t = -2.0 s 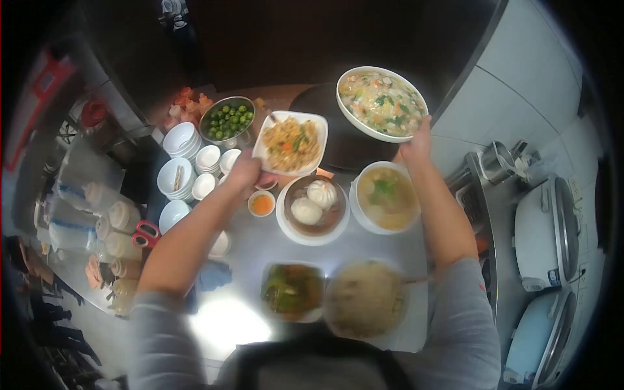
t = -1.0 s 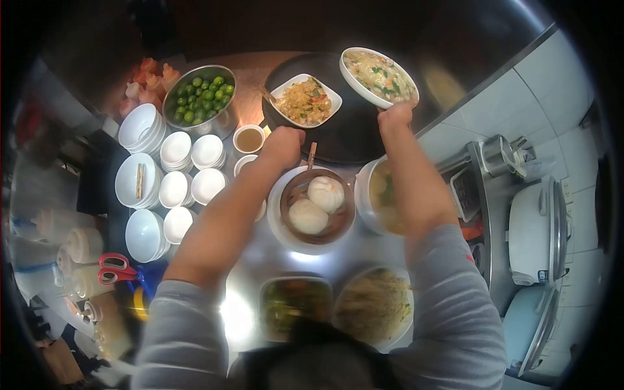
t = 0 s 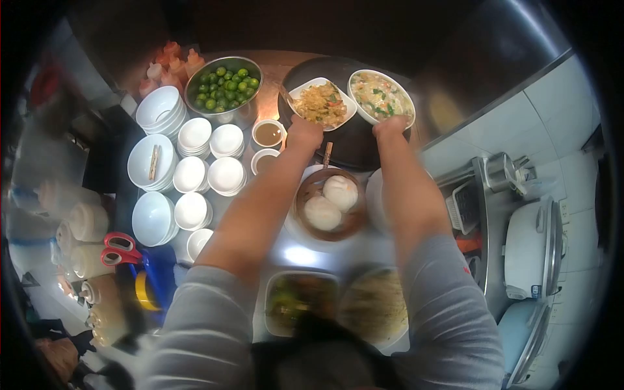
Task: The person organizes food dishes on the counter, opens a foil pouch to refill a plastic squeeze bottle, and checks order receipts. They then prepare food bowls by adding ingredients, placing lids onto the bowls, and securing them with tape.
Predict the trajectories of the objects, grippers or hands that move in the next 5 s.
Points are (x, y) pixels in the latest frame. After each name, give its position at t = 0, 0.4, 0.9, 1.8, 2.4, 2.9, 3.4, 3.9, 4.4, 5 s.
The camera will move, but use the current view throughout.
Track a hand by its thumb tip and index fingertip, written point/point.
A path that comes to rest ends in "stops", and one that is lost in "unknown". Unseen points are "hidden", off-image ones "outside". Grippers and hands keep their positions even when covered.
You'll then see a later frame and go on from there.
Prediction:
squeeze bottle of dark sauce: (88, 221) (88, 221) (88, 221) (88, 220) (78, 117) (429, 78) (409, 99) (429, 91) (34, 174) (93, 189)
left hand: (313, 125)/(299, 117) (306, 115)/(288, 109) outside (84, 314)/(75, 308) (93, 311)/(79, 305) (88, 303)/(87, 299) (93, 306)/(82, 301) (92, 302)/(81, 298) (94, 309)/(83, 305) (117, 378)/(106, 372)
right hand: (408, 114)/(396, 115) (454, 68)/(436, 70) (66, 294)/(70, 281) (97, 241)/(88, 203) (71, 124)/(84, 92) (416, 86)/(441, 77) (405, 113)/(419, 100) (420, 75)/(441, 83) (18, 171)/(37, 114) (96, 219)/(103, 180)

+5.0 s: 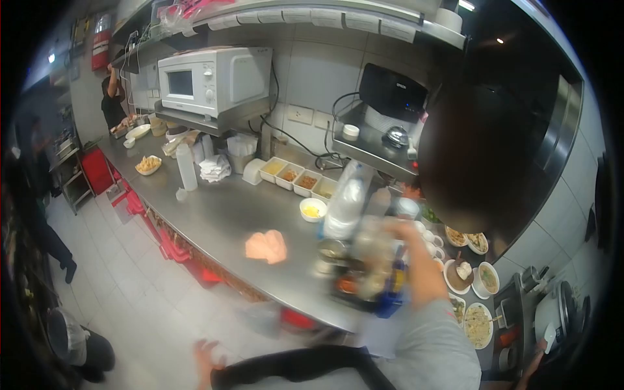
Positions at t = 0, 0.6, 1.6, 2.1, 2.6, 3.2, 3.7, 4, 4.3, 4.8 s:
white paper order receipt: (441, 35) (440, 39) (225, 160) (218, 170) (214, 168) hidden hidden hidden hidden hidden
white paper order receipt: hidden hidden hidden (342, 18) (342, 18) (342, 18) (342, 18) (315, 15) hidden hidden
left hand: (223, 359)/(214, 345) (201, 269)/(199, 254) (230, 158)/(231, 151) (209, 147)/(213, 143) (224, 163)/(208, 155) (202, 226)/(203, 209) (202, 225)/(204, 211) (202, 226)/(203, 211) (200, 223)/(201, 209) (152, 185)/(151, 182)
right hand: (389, 230)/(397, 218) (400, 34)/(404, 31) (240, 206)/(249, 193) (257, 251)/(266, 243) (270, 181)/(281, 164) (346, 18)/(339, 7) (314, 16)/(310, 8) (297, 15)/(294, 8) (307, 17)/(303, 9) (259, 161)/(253, 151)

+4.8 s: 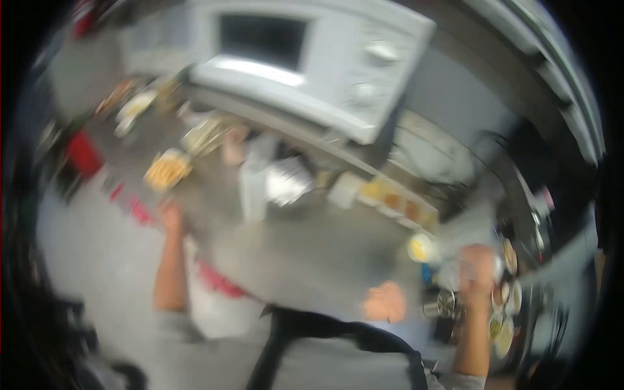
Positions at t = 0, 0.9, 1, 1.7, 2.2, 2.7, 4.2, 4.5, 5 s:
white bowl of fried pieces: (168, 170) (164, 186) (164, 199) (306, 267) (335, 234) stops
left hand: (180, 206)/(175, 200) (156, 196)/(159, 190) (153, 210)/(156, 202) (292, 286)/(293, 272) (325, 252)/(315, 241) (333, 262)/(334, 255) (254, 308)/(250, 300) (260, 306)/(256, 298) (244, 318)/(236, 310)
right hand: (465, 266)/(465, 254) (377, 299)/(389, 287) (380, 297)/(393, 284) (357, 296)/(361, 271) (362, 260)/(365, 237) (362, 241)/(361, 233) (363, 237)/(357, 232) (338, 220)/(333, 218) (353, 245)/(347, 234)

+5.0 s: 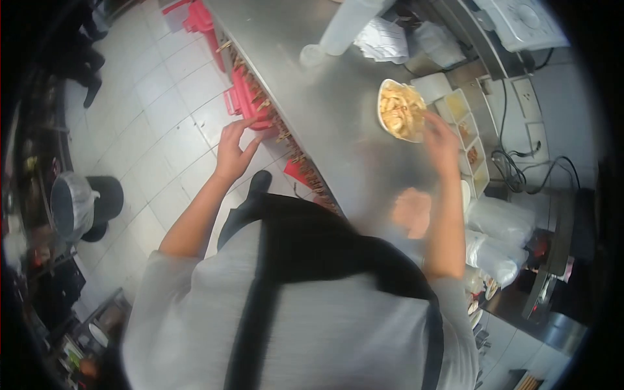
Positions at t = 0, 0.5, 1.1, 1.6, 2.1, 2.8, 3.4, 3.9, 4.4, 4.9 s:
wooden clothespin: hidden hidden (280, 144) (339, 182) (446, 150) (425, 137) stops
left hand: (259, 140)/(255, 126) (283, 163)/(283, 162) (281, 152)/(277, 155) (322, 182)/(320, 172) (300, 122)/(309, 89) (230, 39)/(235, 3) (236, 5)/outside (243, 15)/outside outside outside
right hand: (423, 132)/(424, 118) (406, 242)/(407, 234) (395, 239)/(403, 229) (349, 191)/(353, 170) (454, 150)/(456, 151) unknown

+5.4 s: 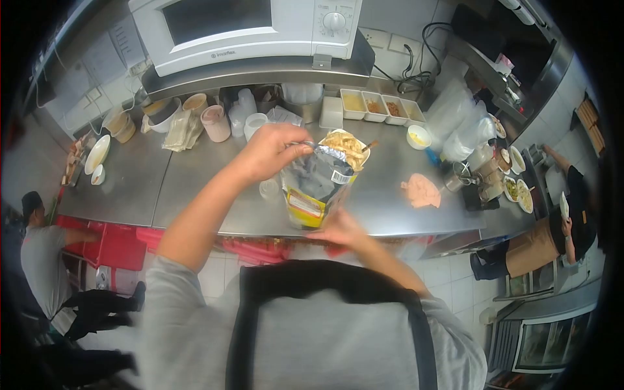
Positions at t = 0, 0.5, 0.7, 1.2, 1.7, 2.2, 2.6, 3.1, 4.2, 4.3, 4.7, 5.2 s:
silver foil pouch with yellow label: (314, 187) (312, 199) (330, 157) (263, 124) (210, 117) (194, 121) (186, 128) (180, 130) (191, 136) (192, 135) (197, 115) (199, 103)
open translucent squeeze bottle: (256, 129) (256, 129) (262, 144) (217, 180) (223, 181) stops
left hand: (307, 150)/(305, 145) (256, 134)/(243, 88) (268, 150)/(241, 114) (215, 188)/(184, 155) (175, 116)/(179, 110) (169, 134)/(168, 133) (160, 128)/(135, 107) (206, 100)/(207, 78) (197, 84)/(199, 88) (198, 83)/(200, 88) (198, 84)/(200, 80) (210, 100)/(202, 95)
right hand: (334, 195)/(307, 204) (337, 196)/(308, 201) (369, 184)/(343, 180) (350, 134)/(327, 125) (282, 79)/(285, 61) (257, 69)/(253, 57) (234, 69)/(234, 62) (212, 77)/(217, 84) (192, 76)/(202, 79) (191, 74)/(201, 80) (235, 112)/(273, 68) (193, 92)/(222, 84)

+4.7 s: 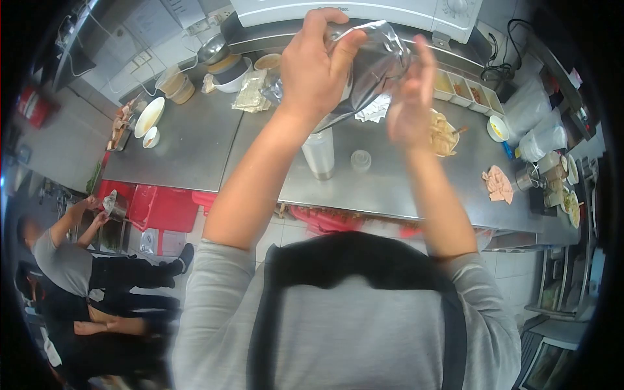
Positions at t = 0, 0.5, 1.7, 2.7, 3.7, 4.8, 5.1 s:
silver foil pouch with yellow label: (361, 70) (352, 56) (323, 78) (319, 82) (315, 74) (303, 66) (300, 67)
left hand: (357, 31)/(345, 28) (353, 55)/(337, 47) (278, 69)/(289, 82) (255, 86)/(267, 82) (300, 111)/(282, 79) (327, 110)/(313, 83) (327, 106)/(310, 75)
right hand: (404, 79)/(422, 39) (346, 39)/(367, 40) (312, 37)/(329, 36) (322, 66)/(332, 41) (303, 50)/(309, 40) (284, 58)/(288, 62) (272, 71)/(281, 53)

